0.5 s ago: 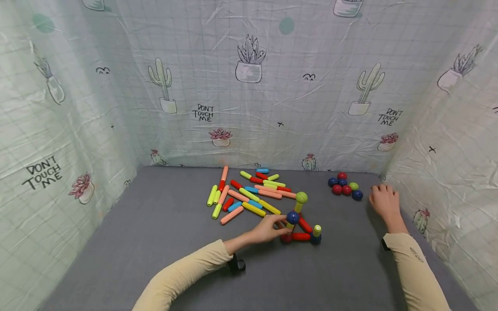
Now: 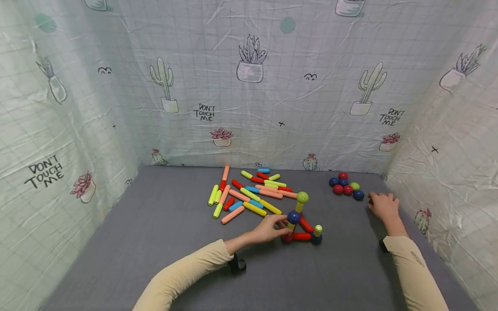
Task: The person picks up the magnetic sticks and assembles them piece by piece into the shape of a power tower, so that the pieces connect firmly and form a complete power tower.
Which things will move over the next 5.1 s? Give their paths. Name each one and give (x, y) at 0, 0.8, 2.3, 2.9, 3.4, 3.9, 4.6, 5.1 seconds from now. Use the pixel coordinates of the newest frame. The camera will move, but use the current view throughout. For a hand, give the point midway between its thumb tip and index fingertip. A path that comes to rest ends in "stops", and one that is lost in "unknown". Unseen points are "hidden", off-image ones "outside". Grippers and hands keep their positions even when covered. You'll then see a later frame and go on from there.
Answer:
dark blue magnetic ball: (372, 202) (325, 220) stops
long yellow magnetic stick: (254, 208) (254, 208) (260, 204) (269, 201) (315, 232) (316, 239) (313, 236) (302, 228)
left hand: (292, 229) (292, 227) (255, 206) (265, 201) (311, 224) (311, 228) (309, 229) (303, 221)
right hand: (367, 201) (319, 224) (318, 226) (319, 227) (321, 226) (322, 227) (322, 223) (325, 222)

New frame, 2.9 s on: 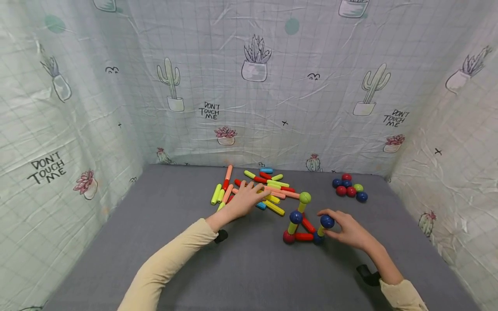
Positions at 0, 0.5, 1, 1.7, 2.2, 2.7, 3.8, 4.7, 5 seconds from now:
lime green magnetic ball: (305, 198) (305, 198) (305, 198) (305, 198) (305, 198) (305, 198) (305, 198) (324, 208) (325, 207)
dark blue magnetic ball: (296, 217) hidden hidden hidden (296, 216) (296, 205) (296, 205) (296, 205) hidden
dark blue magnetic ball: (327, 221) (328, 221) (328, 221) (328, 221) (328, 221) (305, 229) stops
long yellow magnetic stick: (270, 197) (315, 226) (316, 234) (312, 230) (301, 219) stops
long yellow magnetic stick: (275, 208) (275, 208) (275, 208) (275, 208) (275, 208) (275, 208) (274, 205) (300, 186) (310, 200)
left hand: (267, 198) (312, 222) (312, 227) (310, 228) (304, 219) (287, 235) (270, 203) (301, 189) (312, 203)
right hand: (320, 226) (323, 225) (323, 225) (324, 222) (327, 221) (327, 232) (338, 204) (323, 206) (323, 209)

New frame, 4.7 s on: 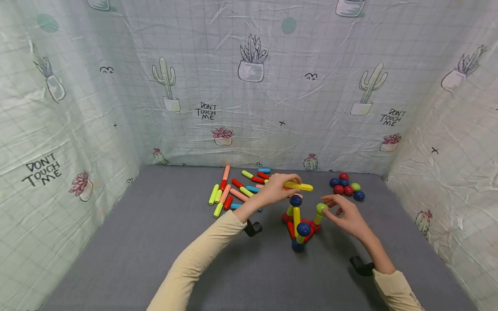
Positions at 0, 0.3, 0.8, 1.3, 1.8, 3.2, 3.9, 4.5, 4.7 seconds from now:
red triangular magnetic base with green uprights: (300, 229) (300, 229) (300, 229) (300, 229) (300, 229) (300, 229) (300, 229) (297, 226) (291, 221)
lime green magnetic ball: (322, 209) (323, 209) (325, 206) (325, 206) (325, 207) (326, 208) (326, 209) (319, 220) (306, 219)
dark blue magnetic ball: (296, 200) hidden hidden hidden hidden (292, 201) (291, 201) (301, 192) (303, 192)
dark blue magnetic ball: (303, 229) (303, 229) (303, 229) (303, 229) (303, 229) (303, 229) (302, 228) (282, 208) (277, 198)
long yellow magnetic stick: (296, 218) (296, 218) (296, 218) (296, 218) (296, 218) (296, 218) (294, 218) (292, 208) (290, 204)
long yellow magnetic stick: (298, 186) (308, 200) (310, 208) (309, 213) (310, 215) (305, 213) (304, 213) (306, 212) (302, 210)
left hand: (299, 189) (309, 203) (312, 212) (311, 216) (310, 213) (302, 202) (290, 239) (271, 221) (266, 212)
right hand: (321, 206) (321, 209) (323, 206) (323, 206) (323, 206) (324, 209) (323, 221) (317, 230) (309, 232)

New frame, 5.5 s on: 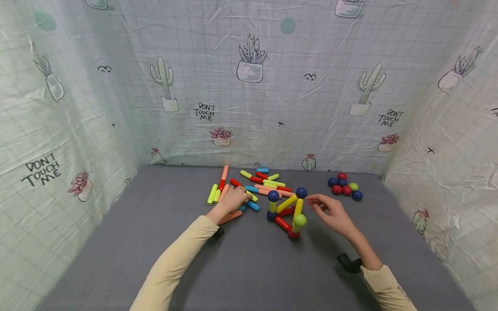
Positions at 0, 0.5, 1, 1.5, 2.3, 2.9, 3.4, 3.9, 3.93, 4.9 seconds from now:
lime green magnetic ball: (300, 220) (299, 221) (299, 220) (301, 221) (301, 221) (302, 221) (302, 221) (302, 220) (302, 221) (265, 202)
dark blue magnetic ball: (301, 193) (301, 193) (301, 193) (301, 193) (301, 193) (301, 193) (301, 193) (301, 192) (301, 192) (299, 209)
dark blue magnetic ball: (273, 196) (273, 196) (273, 196) (273, 196) (274, 197) (274, 199) (273, 201) (273, 201) (273, 201) (285, 185)
long yellow magnetic stick: (299, 208) (299, 208) (299, 208) (299, 208) (299, 208) (299, 208) (299, 208) (298, 209) (298, 209) (282, 213)
long peach magnetic stick: hidden hidden (259, 202) (283, 222) (286, 219) (286, 219) (284, 218) (284, 218) (284, 218) (277, 199)
left hand: (246, 202) (248, 192) (255, 203) (275, 220) (282, 210) (282, 207) (267, 204) (284, 230) (284, 230) (254, 206)
right hand: (308, 203) (295, 215) (298, 220) (299, 221) (299, 221) (299, 221) (310, 209) (303, 206) (303, 206) (304, 221)

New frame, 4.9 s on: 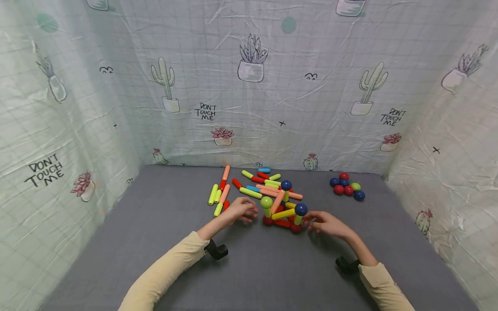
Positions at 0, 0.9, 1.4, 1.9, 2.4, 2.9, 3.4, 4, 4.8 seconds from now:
red triangular magnetic base with green uprights: (282, 219) (282, 219) (282, 219) (282, 219) (282, 219) (282, 219) (279, 231) stops
lime green magnetic ball: (266, 202) (266, 202) (266, 202) (267, 201) (269, 201) (270, 200) (278, 195) stops
dark blue magnetic ball: (301, 209) (301, 209) (301, 209) (300, 208) (300, 209) (299, 211) (271, 218) (271, 218) (275, 215)
dark blue magnetic ball: (286, 185) (286, 185) (286, 185) (286, 185) (286, 185) (286, 185) (303, 210) stops
long peach magnetic stick: (277, 201) (277, 201) (277, 201) (277, 201) (277, 201) (277, 201) (287, 210) (287, 211) hidden
short light blue magnetic stick: hidden (259, 185) (280, 200) (287, 203) (285, 205) (285, 205) (275, 205) (275, 205) hidden
short light blue magnetic stick: (236, 205) (236, 205) (236, 205) (236, 205) (236, 205) (236, 205) (236, 205) (236, 203) (289, 213)
left hand: (255, 206) (261, 186) (281, 201) (288, 206) (281, 201) (263, 197) (265, 187) (235, 205) (288, 217)
right hand: (306, 221) (303, 203) (303, 204) (302, 208) (302, 210) (303, 210) (282, 223) (301, 212) (301, 212)

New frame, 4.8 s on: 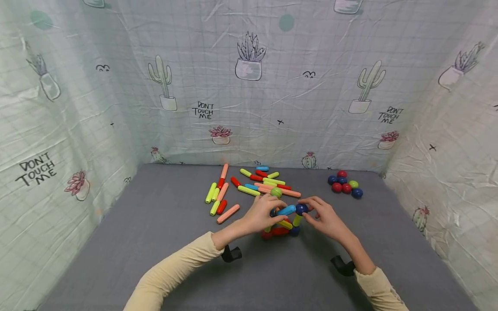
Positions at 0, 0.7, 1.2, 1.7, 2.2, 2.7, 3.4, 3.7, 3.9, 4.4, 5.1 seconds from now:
lime green magnetic ball: (276, 193) (276, 193) (278, 192) (292, 203) (293, 204) (293, 204) (293, 205) (293, 205) (293, 206) (292, 207) (292, 210)
dark blue magnetic ball: (273, 213) (267, 213) (263, 212) (266, 190) (268, 189) (268, 189) (268, 189) (268, 189) (268, 189) (268, 189) (277, 189)
dark blue magnetic ball: (301, 209) (298, 212) (296, 215) (268, 216) (265, 215) (265, 215) (265, 215) hidden hidden hidden (261, 207)
short light blue magnetic stick: (287, 211) (285, 214) (279, 214) (278, 197) (281, 198) stops
short red magnetic stick: (222, 207) (222, 207) (222, 207) hidden hidden hidden (273, 192) (283, 203) (280, 207) stops
left hand: (286, 215) (284, 216) (262, 212) (262, 188) (228, 201) (227, 203) (274, 196) (285, 206) (281, 211) (279, 213) (262, 210)
right hand: (299, 210) (298, 213) (298, 214) (278, 225) (296, 207) (294, 207) (294, 206) (295, 206) (294, 207) (294, 208) (294, 211)

